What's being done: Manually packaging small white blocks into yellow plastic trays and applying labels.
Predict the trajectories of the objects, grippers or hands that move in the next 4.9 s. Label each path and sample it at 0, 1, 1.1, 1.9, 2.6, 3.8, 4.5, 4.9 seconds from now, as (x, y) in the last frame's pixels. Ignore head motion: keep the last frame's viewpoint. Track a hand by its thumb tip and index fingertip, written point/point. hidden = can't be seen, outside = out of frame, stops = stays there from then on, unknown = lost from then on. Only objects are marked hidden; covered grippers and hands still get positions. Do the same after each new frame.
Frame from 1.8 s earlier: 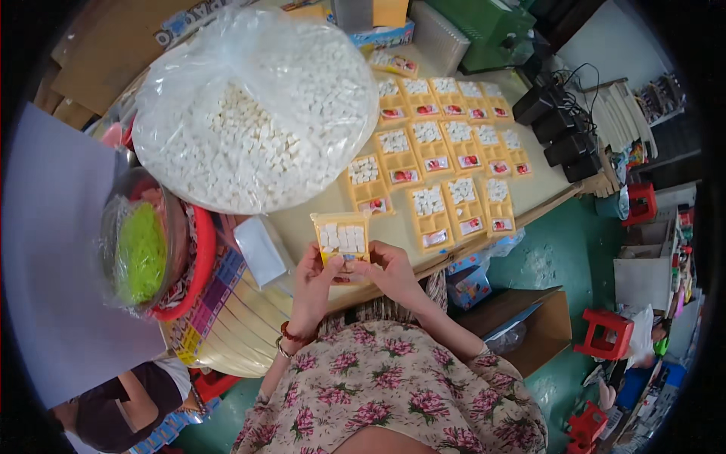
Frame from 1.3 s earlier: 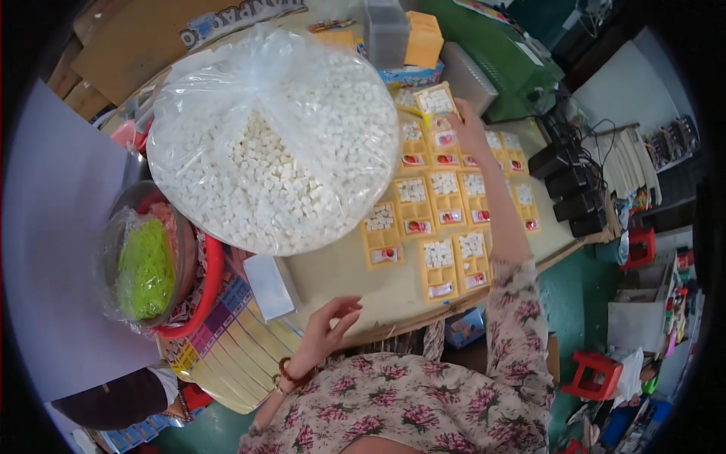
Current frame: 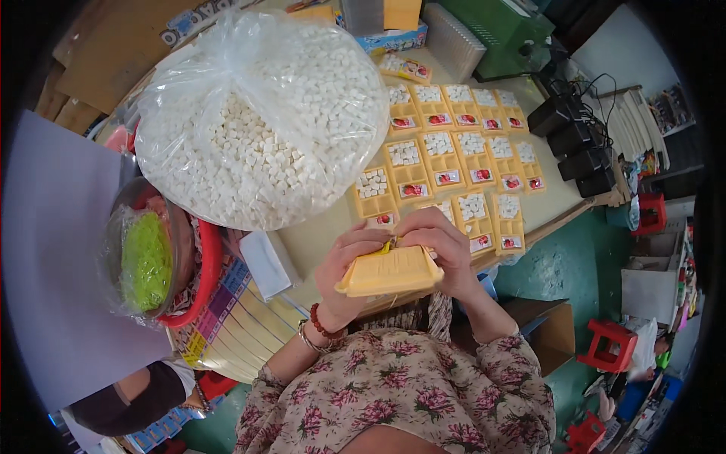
yellow tray of white blocks: (389, 270) (409, 70) (415, 68) (401, 80) stops
sheet of colourful labels: (236, 323) (236, 323) (236, 323) (236, 323) (244, 317) (204, 374) (218, 358) (221, 355)
left hand: (388, 264)/(376, 239) (334, 290)/(331, 275) (331, 290)/(328, 275) (233, 337)/(219, 339) (180, 335)/(186, 329) (191, 419)/(191, 413) (213, 432)/(215, 403) (183, 370)/(194, 360)
right hand: (406, 252)/(403, 241) (412, 58)/(415, 58) (418, 57)/(421, 55) unknown

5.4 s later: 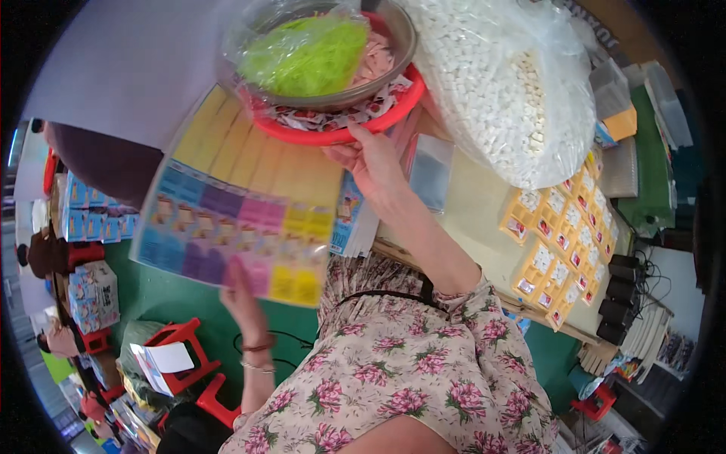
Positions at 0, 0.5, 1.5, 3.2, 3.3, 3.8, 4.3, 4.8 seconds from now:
sheet of colourful labels: (247, 199) (304, 203) (311, 202) (308, 201) (308, 201) (287, 192) (309, 204) (317, 193)
yellow label strip: (309, 254) (368, 246) (366, 236) (375, 235) (375, 235) (422, 169) (437, 229) (459, 284)
left hand: (234, 265)/(237, 254) (301, 259)/(311, 252) (363, 284)/(371, 278) (375, 286)/(379, 287) (375, 286)/(379, 287) (358, 282)/(364, 281) (366, 289)/(374, 285) (454, 285)/(459, 283)
right hand: (354, 121)/(342, 123) (359, 136)/(348, 136) (384, 279)/(377, 268) (395, 289)/(389, 274) (395, 289)/(389, 274) (465, 170)/(462, 166) (468, 268)/(465, 256) (470, 287)/(488, 263)

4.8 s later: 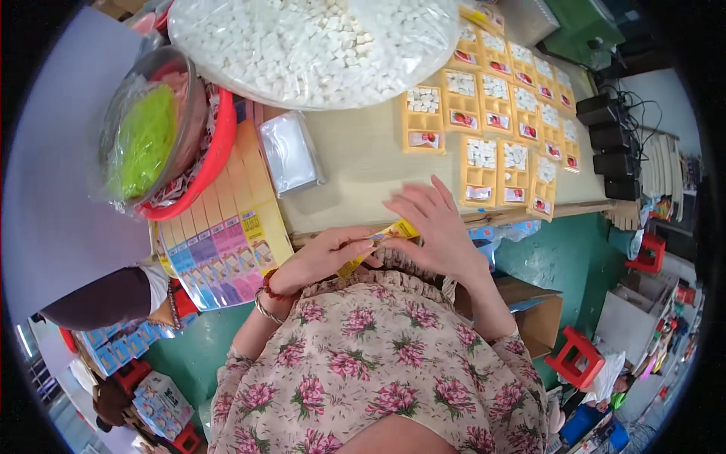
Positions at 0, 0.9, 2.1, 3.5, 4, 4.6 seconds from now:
yellow label strip: (378, 242) (316, 209) (331, 208) (319, 197) (311, 202) (323, 193)
stack of clear plastic lids: (289, 153) (289, 153) (318, 186) stops
left hand: (372, 245)/(385, 237) (303, 214)/(305, 210) (309, 215)/(306, 209) (299, 202)/(289, 205) (291, 201)/(279, 205) (310, 196)/(298, 201)
right hand: (392, 238)/(395, 204) (342, 199)/(339, 184) (345, 199)/(354, 193) (340, 187)/(360, 174) (331, 191)/(353, 182) (341, 182)/(349, 175)

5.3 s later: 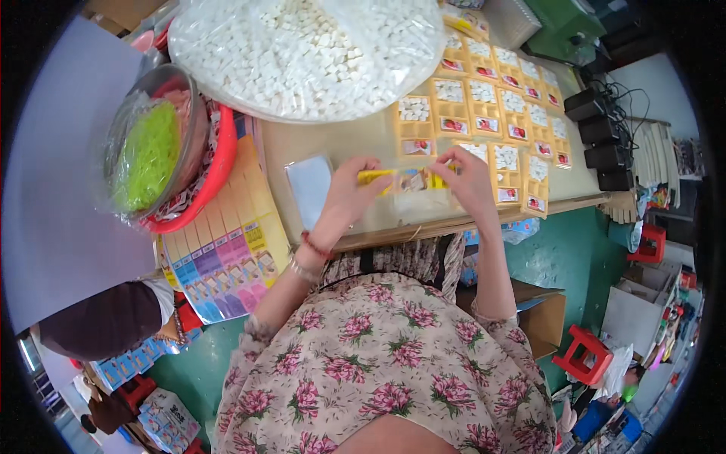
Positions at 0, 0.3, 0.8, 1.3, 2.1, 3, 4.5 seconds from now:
yellow tray of white blocks: (415, 126) (415, 126) (415, 126) (417, 131) (416, 145) (392, 183) (471, 28)
yellow label strip: (408, 179) (413, 140) (416, 139) (419, 139) (414, 157) (393, 201) hidden
clear plastic lid: (413, 182) (416, 131) (420, 130) (417, 131) (417, 145) (393, 183) (471, 28)
left hand: (388, 177)/(374, 173) (403, 137)/(390, 134) (405, 136)/(389, 131) (403, 142)/(391, 136) (402, 158)/(385, 143) (384, 191)/(385, 183) (354, 208)/(357, 195)
right hand: (429, 168)/(438, 166) (435, 126)/(437, 124) (434, 130)/(440, 131) (439, 134)/(444, 130) (435, 149)/(435, 147) (403, 191)/(398, 173) (484, 21)/(483, 22)

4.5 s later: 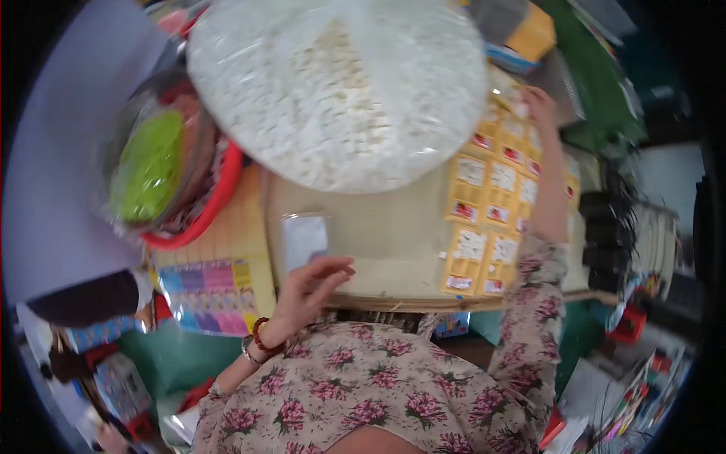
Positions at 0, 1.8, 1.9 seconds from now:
sheet of colourful labels: (213, 267) (206, 280) (203, 279)
left hand: (342, 279)/(348, 265) (265, 336)/(259, 337) (266, 336)/(260, 337)
right hand: (523, 90)/(521, 89) (257, 329)/(241, 329) (257, 330)/(240, 329)

